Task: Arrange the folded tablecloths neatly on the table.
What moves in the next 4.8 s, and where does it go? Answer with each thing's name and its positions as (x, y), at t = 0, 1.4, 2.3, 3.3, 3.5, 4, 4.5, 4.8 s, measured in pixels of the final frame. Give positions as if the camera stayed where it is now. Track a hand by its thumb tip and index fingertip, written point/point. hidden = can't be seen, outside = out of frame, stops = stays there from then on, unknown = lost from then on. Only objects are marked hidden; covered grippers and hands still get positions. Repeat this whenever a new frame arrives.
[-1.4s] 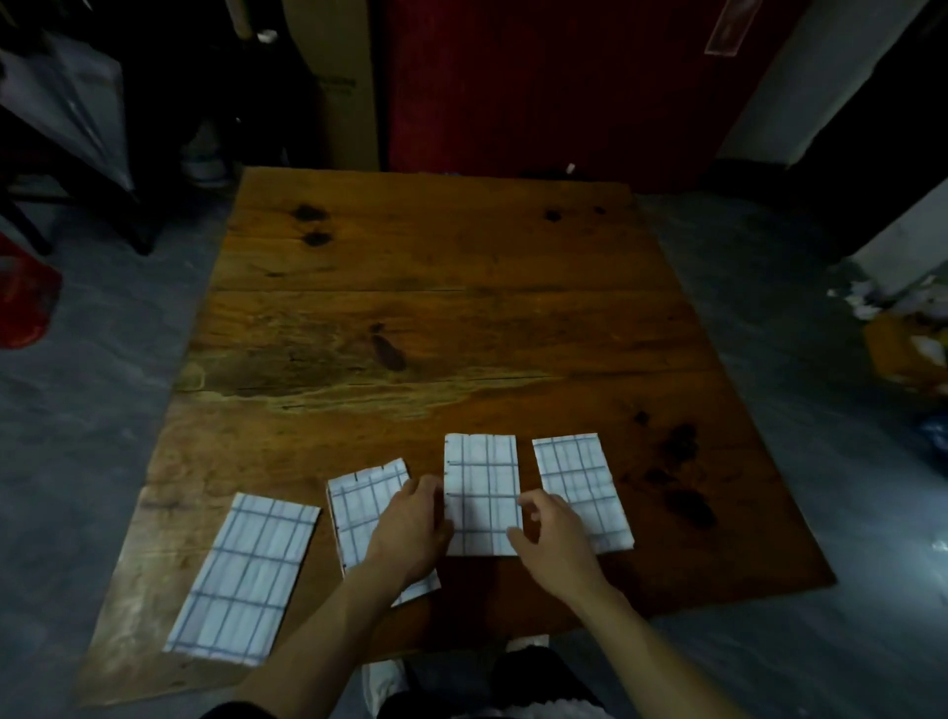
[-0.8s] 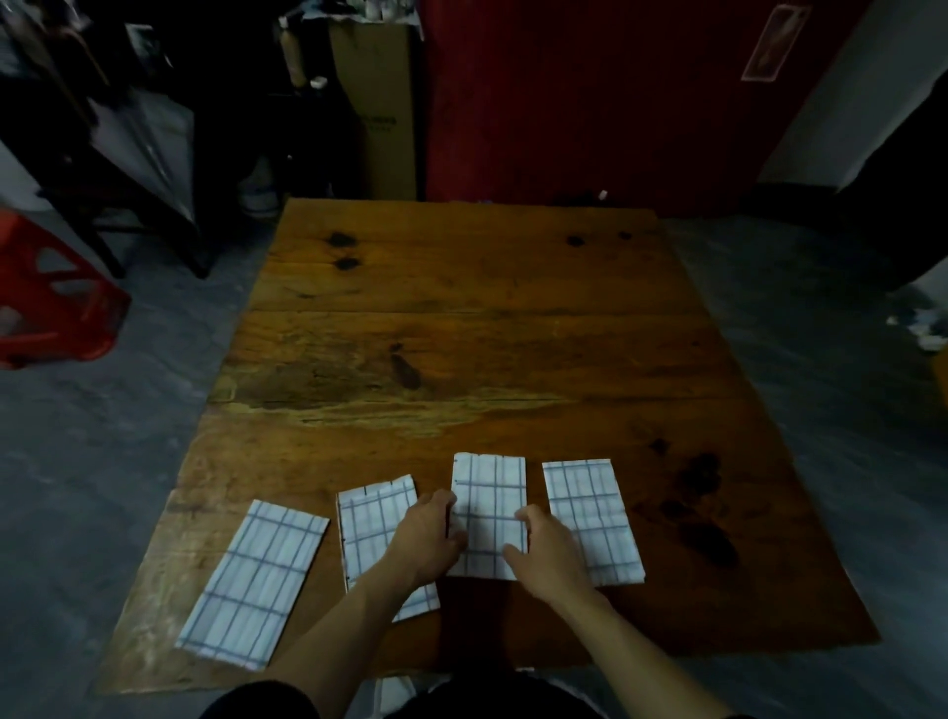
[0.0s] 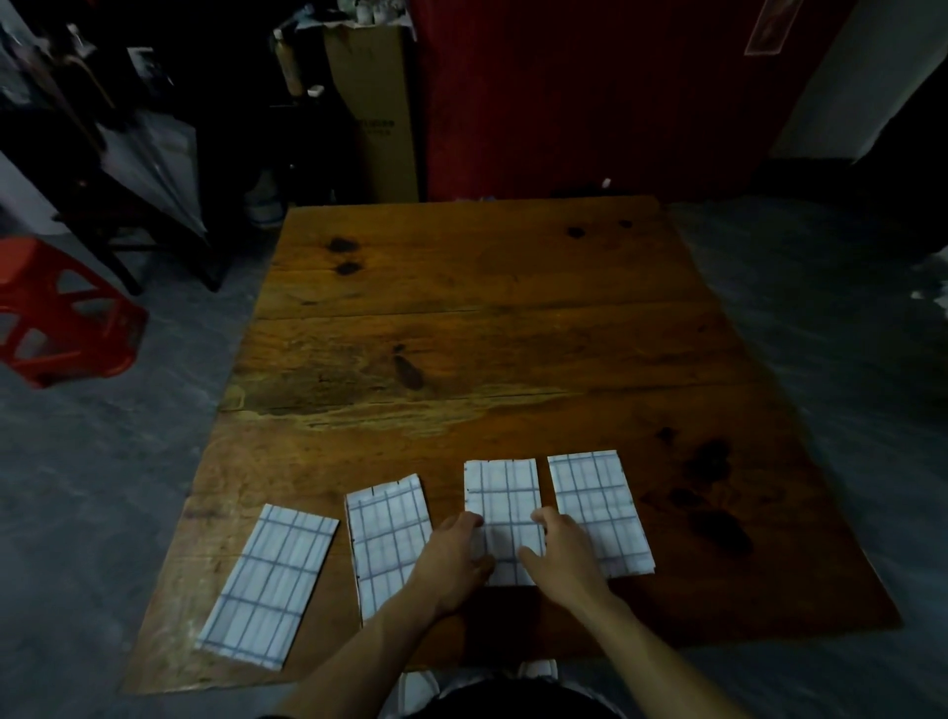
folded white checked tablecloth: (394, 546) (394, 546) (396, 549) (411, 525) stops
left hand: (492, 551)/(482, 511) (426, 565)/(418, 536) (378, 627)/(383, 568) (384, 592)/(399, 541) (385, 593)/(399, 542) (272, 591)/(280, 548) (207, 649)/(230, 593) (216, 654)/(238, 590)
right hand: (518, 544)/(530, 508) (498, 533)/(503, 502) (406, 599)/(422, 551) (425, 568)/(438, 541) (425, 570)/(436, 550) (346, 565)/(354, 536) (261, 644)/(284, 579) (273, 638)/(290, 570)

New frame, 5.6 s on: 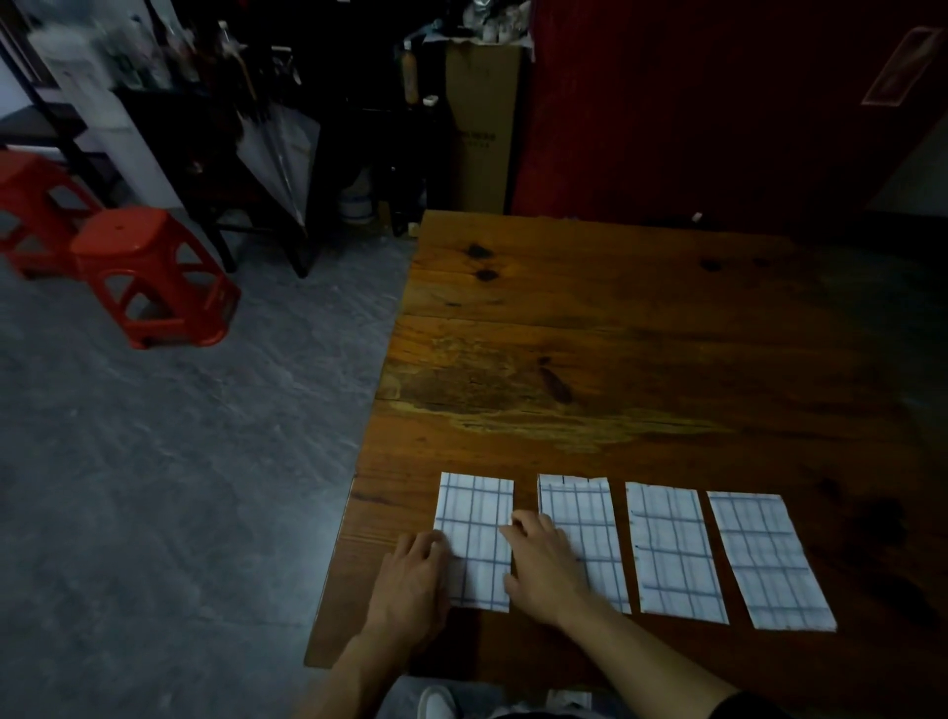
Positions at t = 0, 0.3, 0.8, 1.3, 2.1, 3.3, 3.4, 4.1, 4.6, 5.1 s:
left hand: (457, 586)/(459, 543) (454, 580)/(454, 539) (478, 583)/(479, 538) (492, 570)/(491, 527) (505, 583)/(506, 532) (506, 588)/(509, 533) (506, 588)/(509, 533) (580, 574)/(585, 526) (605, 586)/(607, 531) (602, 587)/(604, 533)
right hand: (504, 570)/(497, 516) (492, 589)/(493, 522) (502, 587)/(504, 521) (533, 551)/(530, 507) (564, 584)/(566, 522) (557, 586)/(566, 525) (557, 586)/(566, 526) (674, 596)/(691, 551) (675, 594)/(673, 539) (671, 600)/(667, 541)

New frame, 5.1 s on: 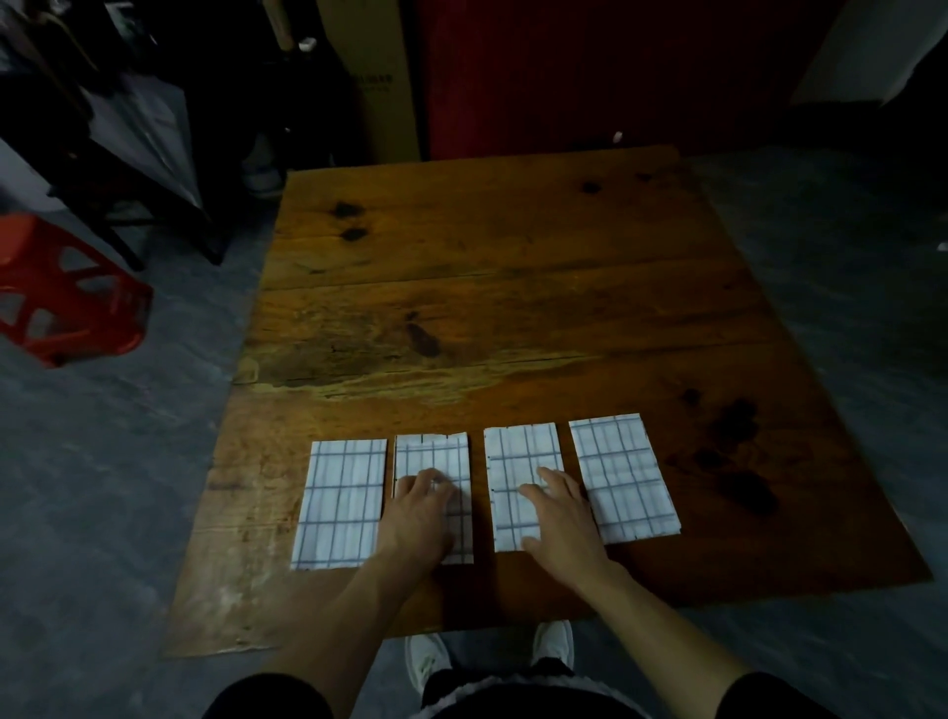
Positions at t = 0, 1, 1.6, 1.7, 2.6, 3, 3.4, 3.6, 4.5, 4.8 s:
folded white checked tablecloth: (624, 477) (624, 477) (624, 477) (624, 477) (624, 477) (624, 477) (624, 478) (622, 478) (610, 486) (603, 488)
left hand: (456, 532)/(458, 480) (456, 534)/(462, 487) (456, 534)/(461, 489) (456, 535)/(461, 489) (547, 511)/(535, 461) (570, 511)/(557, 463) (558, 509)/(552, 455) (556, 517)/(554, 470) stops
right hand: (522, 532)/(520, 477) (507, 549)/(511, 487) (505, 550)/(508, 490) (505, 551)/(509, 491) (641, 505)/(648, 457) (658, 504)/(656, 450) (645, 495)/(642, 440) (643, 503)/(641, 446) (617, 511)/(626, 456) (611, 515)/(620, 456)

